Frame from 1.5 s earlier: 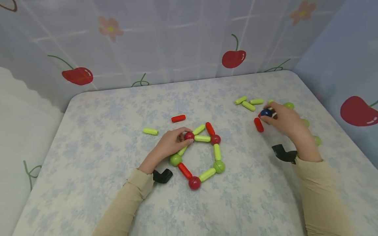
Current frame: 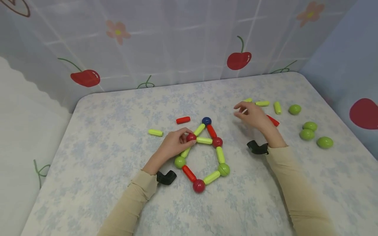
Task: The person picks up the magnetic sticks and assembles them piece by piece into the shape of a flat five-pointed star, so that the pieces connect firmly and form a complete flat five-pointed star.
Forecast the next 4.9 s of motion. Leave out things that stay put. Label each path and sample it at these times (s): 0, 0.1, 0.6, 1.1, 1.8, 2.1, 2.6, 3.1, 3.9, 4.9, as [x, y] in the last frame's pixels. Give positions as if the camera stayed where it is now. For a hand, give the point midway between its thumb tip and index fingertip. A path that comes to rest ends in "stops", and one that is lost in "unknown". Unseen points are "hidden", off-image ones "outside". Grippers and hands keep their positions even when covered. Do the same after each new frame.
magnetic stick and ball assembly: [201, 160] [202, 159] [206, 155] [206, 154] [208, 157] stops
blue magnetic ball: [207, 121] [206, 121] [198, 119] stops
red magnetic stick: [264, 127] [264, 127] [252, 128] [226, 138] stops
lime magnetic stick: [254, 108] [254, 108] [254, 108] [254, 108] [252, 107] [250, 112] [243, 138] [237, 147] stops

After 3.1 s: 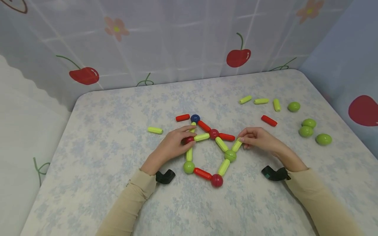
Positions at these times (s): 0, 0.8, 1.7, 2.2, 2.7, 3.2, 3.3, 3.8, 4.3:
green magnetic ball: [306, 131] [306, 131] [306, 131] [282, 132] [260, 132] [243, 135] [241, 135] stops
left hand: [197, 140] [198, 142] [198, 142] [198, 141] [198, 141] [198, 141] [198, 141] [198, 141] [212, 135]
right hand: [241, 140] [240, 141] [228, 137] unknown

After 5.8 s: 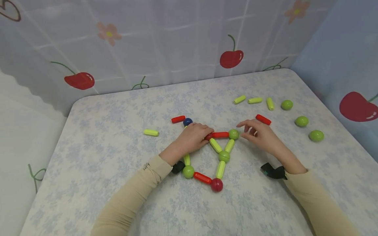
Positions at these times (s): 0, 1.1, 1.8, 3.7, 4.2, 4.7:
blue magnetic ball: [188, 122] [184, 122] hidden [167, 173] stops
red magnetic stick: [220, 135] [219, 135] [191, 136] [188, 136] stops
lime magnetic stick: [230, 146] [228, 145] [203, 131] [199, 134] stops
green magnetic ball: [234, 134] [232, 134] [193, 125] [188, 128] stops
red magnetic stick: [263, 119] [263, 119] [263, 119] [221, 133] stops
lime magnetic stick: [270, 104] [270, 104] [270, 104] hidden hidden [260, 110]
lime magnetic stick: [255, 100] [255, 100] [255, 100] [255, 100] [257, 102] [249, 112]
left hand: [212, 137] [208, 137] [192, 150] [190, 151] [196, 149] [196, 150]
right hand: [238, 135] [274, 120] [264, 121] unknown

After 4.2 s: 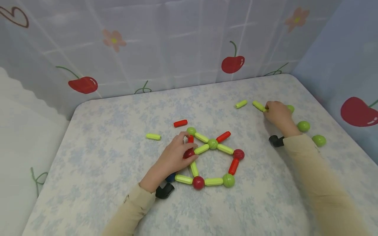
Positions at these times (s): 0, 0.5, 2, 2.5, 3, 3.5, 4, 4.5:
red magnetic stick: hidden hidden hidden hidden [177, 172] [178, 175] [180, 178] [181, 181]
blue magnetic ball: [171, 177] [171, 177] [171, 177] [171, 177] [171, 177] [171, 177] [171, 177] [174, 195]
red magnetic stick: [191, 140] [191, 140] [191, 140] [191, 140] [191, 140] [191, 140] [191, 140] [185, 151]
lime magnetic stick: [201, 138] [201, 138] [201, 138] [201, 138] [201, 138] [201, 138] [201, 138] [195, 145]
green magnetic ball: [191, 131] [191, 131] [191, 131] [191, 131] [191, 131] [191, 131] [191, 131] [183, 142]
red magnetic stick: [223, 137] [223, 137] [223, 137] [223, 137] [223, 137] [223, 137] [223, 137] [215, 140]
lime magnetic stick: hidden [262, 115] [235, 144] [235, 142] [235, 142] [235, 142] [235, 142] [228, 141]
green magnetic ball: [304, 126] [304, 126] [304, 126] [302, 125] [259, 122] [233, 129] [231, 128] [223, 131]
lime magnetic stick: [259, 106] [251, 116] stops
left hand: [199, 153] [199, 154] [199, 154] [198, 154] [198, 154] [198, 154] [198, 153] [194, 164]
right hand: [267, 111] [262, 116] [235, 137] [302, 121] [258, 121] [233, 127] [233, 126] [243, 121]

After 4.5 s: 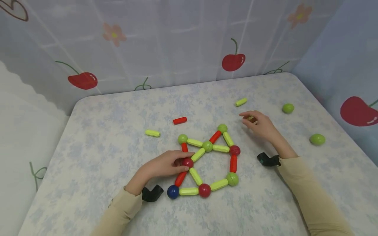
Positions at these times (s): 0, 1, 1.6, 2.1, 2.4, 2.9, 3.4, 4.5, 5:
magnetic stick and ball assembly: [213, 166] [214, 163] [214, 163] [218, 156] [218, 156] [213, 153] [202, 154] stops
red magnetic stick: [180, 178] [181, 176] [181, 176] [188, 173] [190, 173] [195, 180] [196, 187] stops
blue magnetic ball: [173, 192] [174, 190] [174, 190] [183, 187] [186, 188] [197, 197] [204, 203] stops
red magnetic stick: [184, 147] [186, 152] [185, 148] [189, 146] [189, 146] [184, 157] hidden [173, 169] [173, 169]
lime magnetic stick: [195, 142] [195, 141] [195, 141] [196, 137] [196, 137] [185, 144] [178, 150] [175, 151] [175, 151]
green magnetic ball: [182, 139] [183, 137] [183, 137] [183, 136] [184, 136] [173, 146] hidden [160, 166] [160, 166]
red magnetic stick: [215, 137] [215, 135] [215, 135] [215, 129] [214, 128] [198, 129] [181, 135] stops
lime magnetic stick: [228, 139] [227, 137] [227, 137] [227, 130] [226, 128] [209, 124] [190, 127] stops
green magnetic ball: [223, 128] [222, 126] [222, 126] [220, 121] [219, 119] [200, 118] [178, 125] stops
lime magnetic stick: [251, 118] [252, 120] [253, 124] [248, 138] [244, 140] [230, 131] [211, 128] hidden [211, 128]
red magnetic stick: [180, 121] [180, 121] [180, 121] [180, 121] [180, 121] [180, 121] [180, 121] [179, 120] [185, 115]
left hand: [194, 161] [188, 151] [192, 161] [196, 159] [197, 159] [193, 168] [187, 171] [184, 148] [184, 148]
right hand: [243, 119] [251, 121] [254, 126] [248, 140] [244, 142] [229, 131] [210, 129] [184, 119] [191, 117]

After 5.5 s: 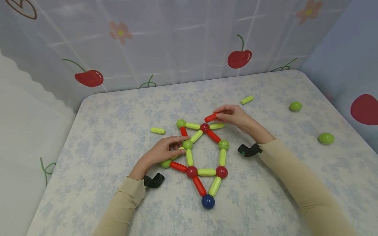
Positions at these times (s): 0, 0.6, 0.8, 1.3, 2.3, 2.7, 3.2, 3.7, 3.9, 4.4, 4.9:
red magnetic stick: [211, 117] [227, 133] stops
green magnetic ball: [295, 106] [295, 106] [295, 106] [274, 109] [238, 115] [228, 121] stops
right hand: [217, 115] [230, 126] [229, 127] [288, 95] [238, 111] [228, 119] [225, 122] [221, 125] [219, 127] [225, 117] [252, 103]

